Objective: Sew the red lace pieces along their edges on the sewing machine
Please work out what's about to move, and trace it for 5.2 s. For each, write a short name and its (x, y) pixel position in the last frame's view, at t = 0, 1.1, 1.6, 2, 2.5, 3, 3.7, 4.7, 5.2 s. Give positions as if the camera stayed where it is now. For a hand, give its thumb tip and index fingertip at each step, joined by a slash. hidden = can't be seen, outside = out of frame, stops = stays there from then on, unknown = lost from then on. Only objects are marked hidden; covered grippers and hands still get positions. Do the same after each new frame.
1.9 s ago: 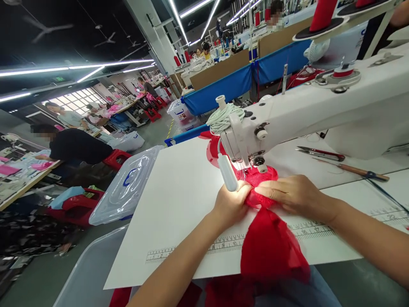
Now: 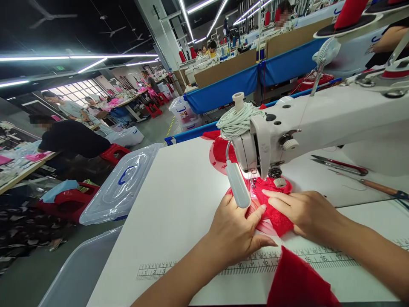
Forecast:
red lace piece: (272, 207) (270, 207) (269, 205) (270, 204) (270, 204) (268, 202) (268, 190) (267, 190) (269, 193)
left hand: (282, 249)/(263, 208) (275, 237)/(261, 203) (273, 233)/(259, 202) (283, 246)/(260, 200) (282, 242)/(259, 200) (277, 238)/(256, 193) (244, 195)/(256, 195) (261, 202)/(254, 209) (265, 203)/(253, 208)
right hand: (295, 213)/(272, 206) (291, 209)/(270, 205) (290, 203)/(266, 197) (292, 201)/(264, 197) (284, 201)/(265, 198) (284, 201)/(262, 194) (271, 203)/(273, 210) (280, 206)/(267, 206) (284, 207)/(267, 202)

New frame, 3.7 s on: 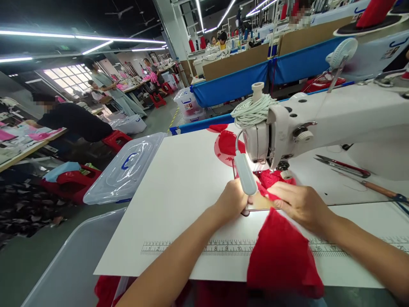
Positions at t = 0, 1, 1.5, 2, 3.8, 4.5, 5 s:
left hand: (247, 187)/(258, 187) (262, 195)/(256, 200) (267, 196)/(255, 200) (267, 197)/(254, 200) (263, 207)/(258, 210) (278, 222)/(265, 199) (278, 221)/(268, 197)
right hand: (273, 195)/(274, 202) (282, 198)/(269, 198) (285, 201)/(269, 195) unknown

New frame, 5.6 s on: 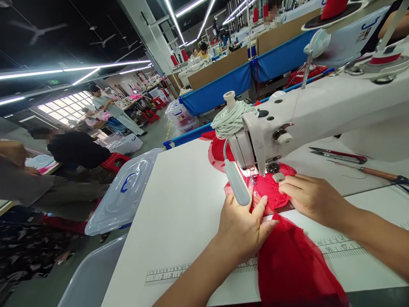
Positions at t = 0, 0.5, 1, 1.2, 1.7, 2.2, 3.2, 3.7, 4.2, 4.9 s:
left hand: (276, 219)/(266, 197) (272, 215)/(263, 195) (288, 233)/(262, 197) (283, 231)/(262, 197) (285, 231)/(261, 196) (263, 209)/(259, 204) unknown

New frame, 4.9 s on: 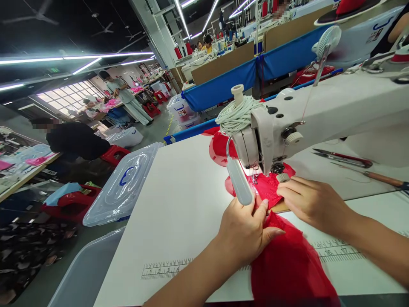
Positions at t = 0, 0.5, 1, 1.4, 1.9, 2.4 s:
red lace piece: (267, 188) (265, 185) (264, 183) (260, 182) (259, 179) (256, 179)
red lace piece: (288, 262) (288, 262) (287, 257) (287, 255) (286, 251) (286, 251)
left hand: (286, 233)/(266, 201) (281, 223)/(262, 195) (284, 227)/(260, 191) (295, 239)/(263, 197) (289, 229)/(259, 191) (288, 232)/(260, 190)
right hand: (289, 192)/(281, 199) (290, 189)/(286, 201) (288, 187)/(282, 196) (284, 201)/(270, 203) (284, 196)/(268, 198) (281, 193)/(270, 198)

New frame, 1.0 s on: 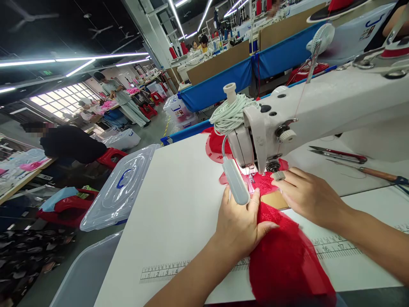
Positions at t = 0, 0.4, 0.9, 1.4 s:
red lace piece: (261, 182) (257, 181) (256, 178) (253, 178)
left hand: (281, 226)/(257, 190) (293, 238)/(261, 196) (287, 227)/(257, 190) (286, 230)/(258, 189)
right hand: (285, 185)/(279, 194) (282, 199)/(267, 201) (282, 194)/(266, 197) (278, 192)/(268, 196)

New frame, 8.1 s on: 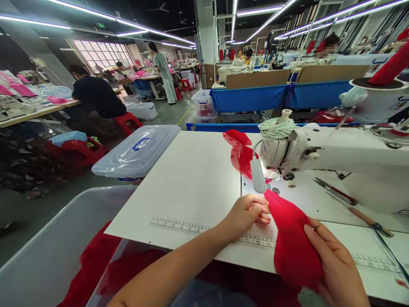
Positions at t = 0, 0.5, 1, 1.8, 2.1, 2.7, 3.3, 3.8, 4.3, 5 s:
red lace piece: (293, 239) (275, 238) (276, 239) (278, 240) (278, 236) (277, 240) (271, 224) (274, 227) (278, 231) (277, 227)
left hand: (268, 206)/(268, 207) (259, 209)/(253, 214) (250, 212)/(258, 204) (255, 217)/(266, 219) (255, 218)/(266, 224) (253, 217)/(263, 221) (267, 206)/(259, 203) (266, 214)/(256, 201) (264, 210)/(260, 195) (258, 202)/(254, 201)

